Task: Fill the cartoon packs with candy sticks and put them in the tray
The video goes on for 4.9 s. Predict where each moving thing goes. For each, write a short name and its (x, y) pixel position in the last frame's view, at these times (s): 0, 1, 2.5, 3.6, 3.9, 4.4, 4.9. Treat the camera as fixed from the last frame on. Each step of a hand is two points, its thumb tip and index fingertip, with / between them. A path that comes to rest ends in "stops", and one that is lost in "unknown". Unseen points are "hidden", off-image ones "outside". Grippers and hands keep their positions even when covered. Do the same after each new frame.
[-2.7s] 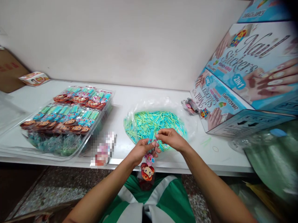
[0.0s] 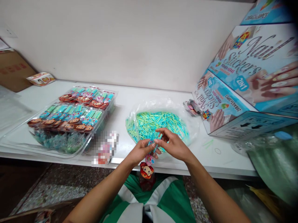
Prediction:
cartoon candy pack: (149, 162) (136, 152) (35, 140) (32, 139) stops
bunch of blue-green candy sticks: (154, 141) (139, 146) hidden hidden hidden hidden hidden
left hand: (157, 144)/(159, 147) (139, 145)/(143, 143) (35, 132)/(30, 136) (111, 143)/(105, 139) (110, 141)/(105, 141) (102, 147)/(100, 142) (106, 151)/(100, 153)
right hand: (157, 140)/(155, 133) (146, 142)/(140, 131) (135, 136)/(134, 130) (141, 144)/(138, 141) (145, 143)/(142, 141) (146, 145)/(143, 143) (139, 154)/(135, 154)

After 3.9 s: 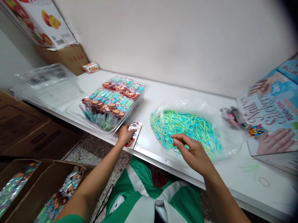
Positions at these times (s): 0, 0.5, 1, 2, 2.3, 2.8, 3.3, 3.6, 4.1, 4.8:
cartoon candy pack: (133, 134) (133, 136) (132, 137) (151, 145) (154, 155) (168, 157) (166, 154) (167, 152) (171, 153) (169, 148)
bunch of blue-green candy sticks: hidden hidden hidden hidden hidden hidden hidden (201, 135) (197, 139) (195, 138)
left hand: (136, 129)/(131, 128) (128, 132)/(127, 128) (131, 137)/(125, 137) (149, 134)/(146, 136) (160, 140)/(159, 142) (177, 143)/(174, 146) (174, 139)/(172, 142) (173, 137)/(171, 140) (179, 140)/(176, 140) (181, 142)/(174, 140)
right hand: (176, 141)/(171, 138) (176, 143)/(171, 140) (166, 150)/(161, 148) (159, 139)/(154, 144) (157, 153)/(158, 159) (189, 138)/(194, 143) unknown

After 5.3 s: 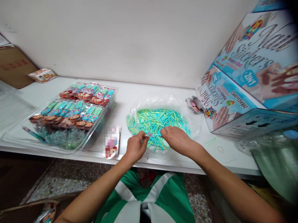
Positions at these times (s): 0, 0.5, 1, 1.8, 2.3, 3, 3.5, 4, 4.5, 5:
cartoon candy pack: (146, 138) (148, 137) (148, 140) (143, 156) (145, 159) (146, 160) (148, 161) (148, 162) (147, 162) (145, 161)
bunch of blue-green candy sticks: (158, 133) (157, 135) (155, 137) (154, 141) (152, 137) (152, 139) (153, 138) (154, 141) (153, 141) (151, 142)
left hand: (148, 137)/(146, 139) (150, 138)/(149, 139) (151, 140)/(150, 141) (157, 144)/(156, 147) (154, 141)/(154, 145) stops
right hand: (166, 136)/(165, 137) (160, 140)/(161, 138) (158, 143)/(155, 133) (153, 133)/(147, 129) (155, 137)/(155, 137) (156, 135)/(155, 135) (156, 135)/(154, 133) (158, 136)/(155, 131) (157, 137)/(155, 136) (155, 139)/(149, 132)

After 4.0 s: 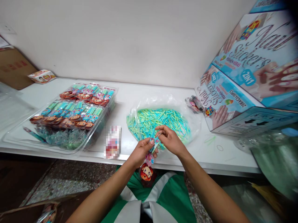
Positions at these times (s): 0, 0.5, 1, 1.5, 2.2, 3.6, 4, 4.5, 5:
cartoon candy pack: (149, 161) (148, 161) (146, 160) (147, 162) (148, 158) (149, 160) (147, 157) (145, 146) (48, 125)
bunch of blue-green candy sticks: (155, 140) (154, 140) (151, 141) (150, 142) (150, 139) (152, 141) (149, 140) (145, 141) hidden
left hand: (155, 141)/(156, 144) (155, 141)/(156, 146) (154, 141)/(155, 145) (153, 142)/(152, 145) (155, 144)/(153, 143) (157, 147)/(154, 144) (155, 145)/(152, 142) (150, 147)/(150, 137) (35, 128)/(34, 119)
right hand: (158, 135)/(155, 131) (157, 136)/(155, 135) (156, 138)/(149, 132) (173, 129)/(172, 128) (166, 134)/(167, 135) (160, 129)/(163, 122) (157, 138)/(155, 132) (156, 139)/(156, 125) (147, 138)/(147, 126)

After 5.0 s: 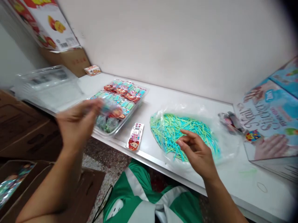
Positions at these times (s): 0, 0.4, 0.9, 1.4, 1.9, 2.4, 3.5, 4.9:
cartoon candy pack: (108, 108) (83, 113) (91, 118) (89, 113) stops
cartoon candy pack: (136, 137) (136, 137) (136, 137) (136, 137) (135, 136) (143, 135) (169, 165) (173, 159)
left hand: (103, 108)/(102, 102) (77, 102)/(72, 103) (93, 113)/(88, 119) (114, 128)/(111, 125) (137, 132)/(132, 133) (146, 131)/(142, 134) (177, 150)/(175, 152) (180, 147)/(179, 148)
right hand: (180, 143)/(181, 132) (177, 144)/(176, 135) (177, 146)/(174, 140) (177, 149)/(173, 144) (179, 152)/(174, 147) (169, 150)/(164, 148) (187, 142)/(191, 147) (197, 144)/(194, 145)

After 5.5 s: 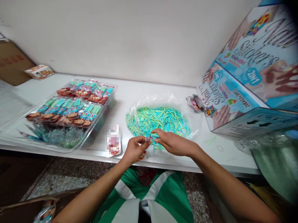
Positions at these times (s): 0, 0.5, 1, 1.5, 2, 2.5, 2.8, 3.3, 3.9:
cartoon candy pack: (144, 148) (143, 153) (144, 150) (145, 147) (149, 147) (141, 164) (142, 163) stops
bunch of blue-green candy sticks: (153, 137) (152, 138) (151, 140) (152, 144) (151, 142) (150, 140) (149, 141) (151, 142) (152, 144)
left hand: (152, 143)/(149, 146) (152, 144)/(152, 146) (152, 145)/(150, 148) (150, 148)/(149, 150) (151, 149)/(151, 151) (151, 144)/(151, 149) (151, 143)/(151, 146) (153, 144)/(153, 149) (154, 145)/(154, 150)
right hand: (156, 141)/(151, 135) (154, 142)/(156, 143) (153, 144)/(153, 144) (154, 150)/(149, 143) (156, 154)/(145, 134) (151, 130)/(149, 132) (153, 138)/(153, 139) stops

